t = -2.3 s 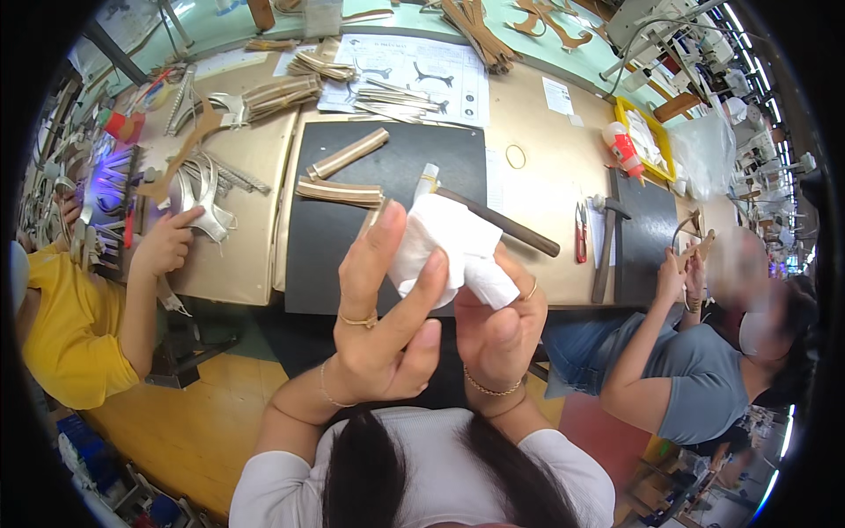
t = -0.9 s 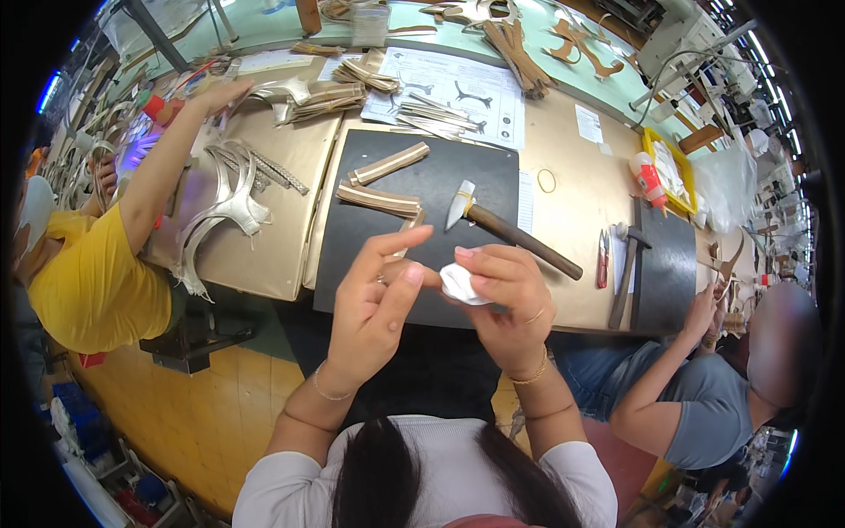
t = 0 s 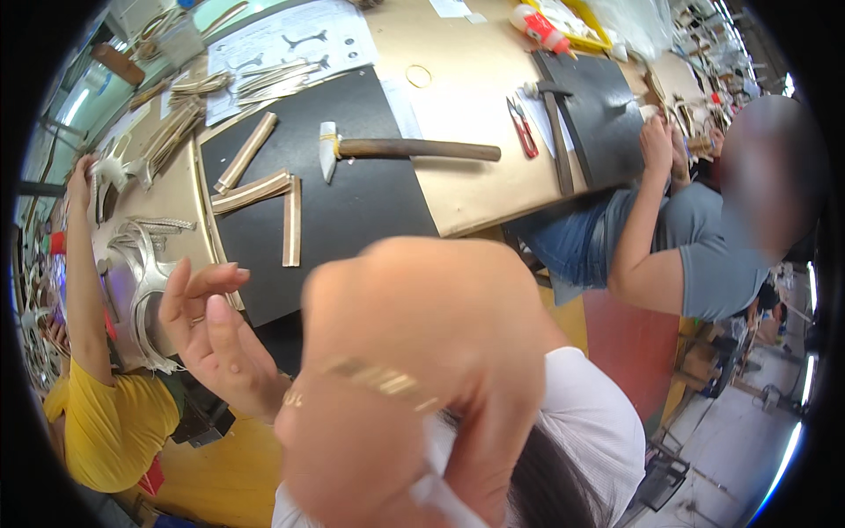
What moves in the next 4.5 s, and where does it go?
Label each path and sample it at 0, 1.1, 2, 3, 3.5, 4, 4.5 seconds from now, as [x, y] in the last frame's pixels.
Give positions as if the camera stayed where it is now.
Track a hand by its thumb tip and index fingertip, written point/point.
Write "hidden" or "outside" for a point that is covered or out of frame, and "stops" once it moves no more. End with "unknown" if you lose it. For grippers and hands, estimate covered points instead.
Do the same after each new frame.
white tissue: [438, 491] [323, 390] outside outside [428, 525] outside outside
left hand: [217, 300]/[184, 254] [256, 293]/[239, 261] [267, 285]/[257, 260] [267, 283]/[257, 260] [268, 281]/[258, 257] stops
right hand: [482, 521]/[437, 515] [346, 346]/[334, 292] [440, 517]/[390, 458] outside/[263, 505] [405, 478]/[294, 423] outside/[142, 468] outside/[170, 511]

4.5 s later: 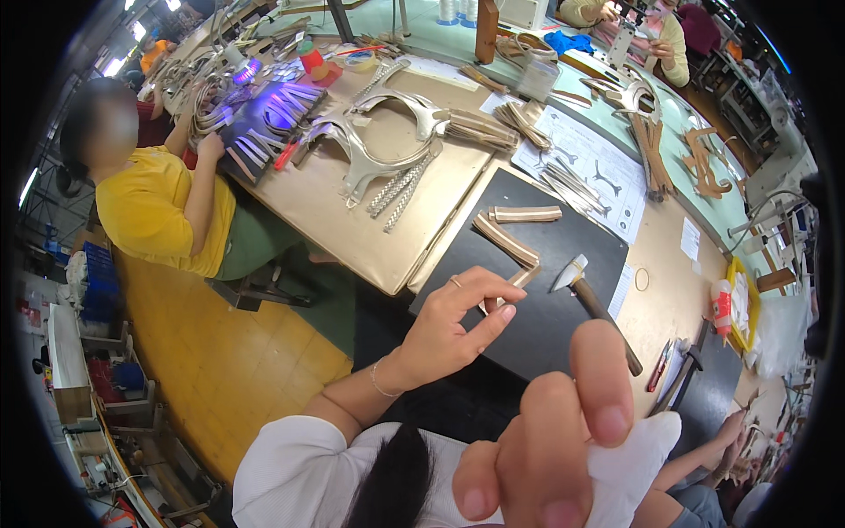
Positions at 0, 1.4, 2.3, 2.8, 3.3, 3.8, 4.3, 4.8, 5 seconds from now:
white tissue: [630, 469] [447, 317] hidden hidden hidden hidden hidden hidden hidden
left hand: [509, 312]/[520, 295] [434, 332]/[438, 306] [379, 223]/[379, 224] [402, 236]/[400, 229] [312, 278]/[320, 280] [455, 453]/[477, 439] [457, 451]/[466, 431] [472, 437]/[478, 422] [480, 435]/[472, 419]
right hand: [624, 478]/[609, 409] [451, 338]/[467, 312] [266, 448]/[248, 442] [336, 369]/[300, 351] [496, 348]/[489, 330] [482, 398]/[480, 379] [484, 399]/[484, 388] [495, 388]/[492, 388] [495, 385]/[492, 389]

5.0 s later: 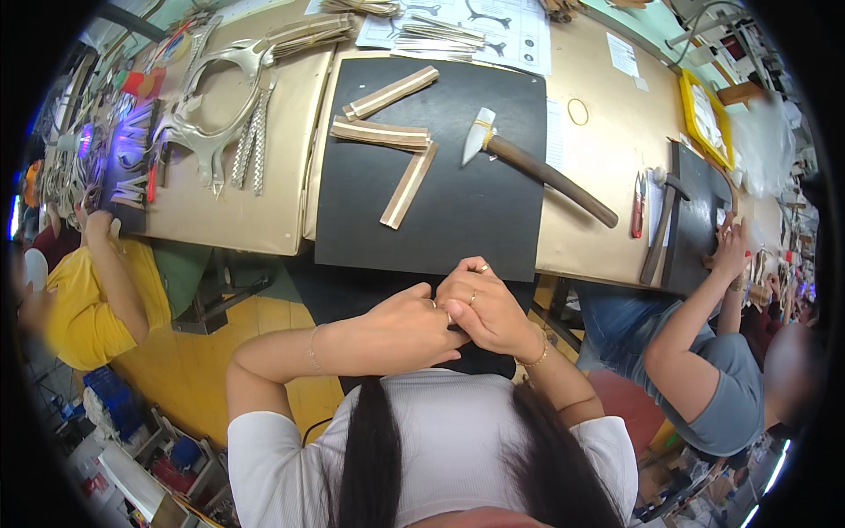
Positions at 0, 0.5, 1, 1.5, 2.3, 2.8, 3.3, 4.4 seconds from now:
silver-headed hammer with wooden handle: [536, 169] [537, 167] [526, 211] [505, 231] [507, 224] [503, 224] [499, 222] [508, 226]
tan and silver leather strip: [409, 186] [412, 179] [429, 207] [429, 207] [453, 200] [454, 199] hidden [451, 199]
left hand: [454, 361]/[440, 346] [418, 168]/[401, 164] [436, 214]/[434, 188] [445, 207]/[448, 188] [447, 211]/[452, 203] [446, 213]/[453, 203] [447, 214]/[452, 204] [451, 208]/[446, 201]
right hand: [441, 306]/[442, 309] [497, 167]/[508, 144] [519, 204]/[518, 186] [495, 223]/[493, 200] [496, 221]/[494, 184] [490, 222]/[487, 186] [488, 220]/[483, 178] [493, 225]/[494, 184]

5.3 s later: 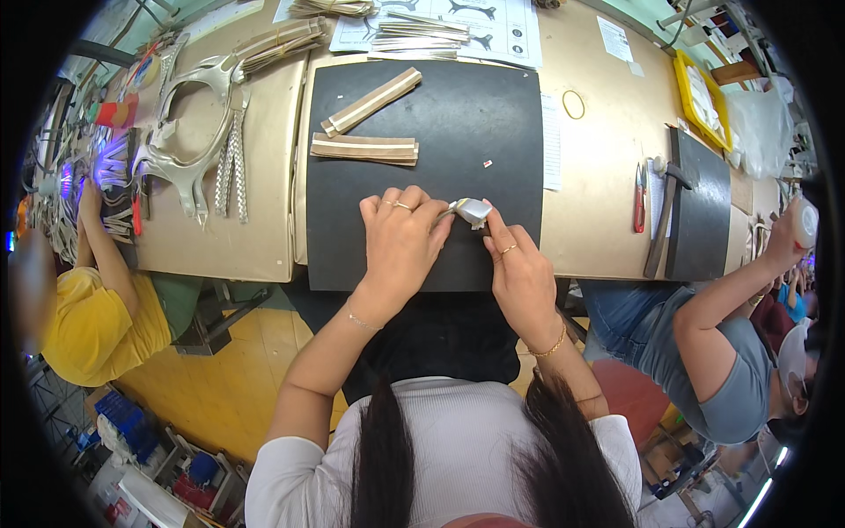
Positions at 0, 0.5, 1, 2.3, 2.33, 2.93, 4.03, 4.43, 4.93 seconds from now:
silver-headed hammer with wooden handle: [502, 243] [500, 242] [503, 234] [495, 245] [493, 246] [498, 245] [496, 233] [508, 224] [495, 233]
tan and silver leather strip: [440, 218] [417, 228] [418, 231] hidden hidden [432, 222] [427, 225] [433, 216] [424, 225]
right hand: [486, 243]/[485, 201] [485, 242]/[484, 199] [492, 233]/[489, 187] [479, 240]/[474, 197] [479, 239]/[474, 197] [476, 238]/[473, 193] [481, 229]/[476, 187] [488, 224]/[486, 177] [479, 232]/[474, 188]

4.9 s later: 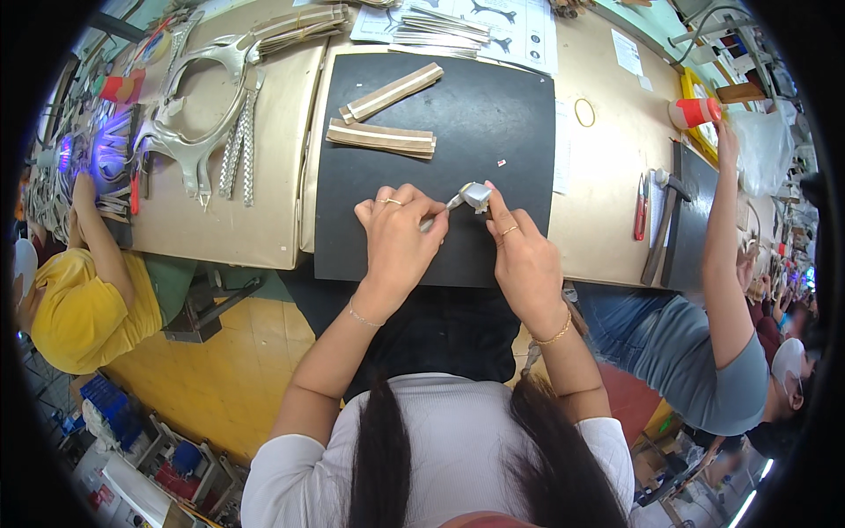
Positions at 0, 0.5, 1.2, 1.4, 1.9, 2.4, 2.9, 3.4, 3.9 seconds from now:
silver-headed hammer with wooden handle: [504, 231] [500, 237] [495, 234] [489, 243] [490, 243] [492, 236] [481, 247] [493, 232] [488, 234]
tan and silver leather strip: [433, 219] [436, 219] [437, 216] [438, 216] [435, 218] [434, 218] [434, 218] [446, 205] [451, 201]
left hand: [443, 215]/[438, 211] [443, 217]/[437, 214] [435, 221]/[431, 220] [435, 222]/[430, 220] [429, 230]/[425, 224] [428, 227]/[424, 227] [428, 229]/[423, 231] [435, 220]/[432, 213] [435, 217]/[429, 219]
right hand: [489, 229]/[487, 186] [484, 234]/[482, 189] [481, 236]/[474, 190] [478, 237]/[476, 191] [475, 239]/[468, 199] [474, 237]/[467, 192] [467, 242]/[458, 195] [475, 227]/[471, 187] [475, 231]/[469, 182]

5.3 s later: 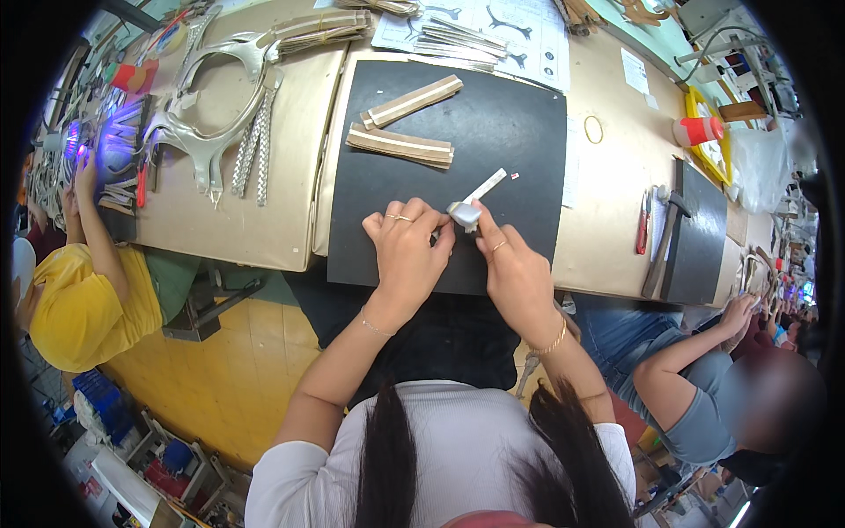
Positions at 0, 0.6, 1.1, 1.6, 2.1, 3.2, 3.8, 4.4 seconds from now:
silver-headed hammer with wooden handle: [496, 247] [506, 236] [520, 230] [514, 239] [497, 249] [493, 252] [495, 257] [486, 259]
tan and silver leather strip: [465, 205] [475, 195] stops
left hand: [447, 225]/[443, 224] [449, 219]/[445, 215] [449, 220]/[445, 219] [443, 224]/[437, 221] [442, 227]/[439, 221] [433, 231]/[431, 219] [434, 230]/[432, 225] [422, 235]/[422, 224]
right hand: [488, 241]/[486, 193] [488, 230]/[487, 189] [491, 227]/[492, 181] [487, 235]/[486, 188] [477, 245]/[471, 201] [472, 246]/[468, 205] [473, 250]/[470, 205] [468, 251]/[461, 204]

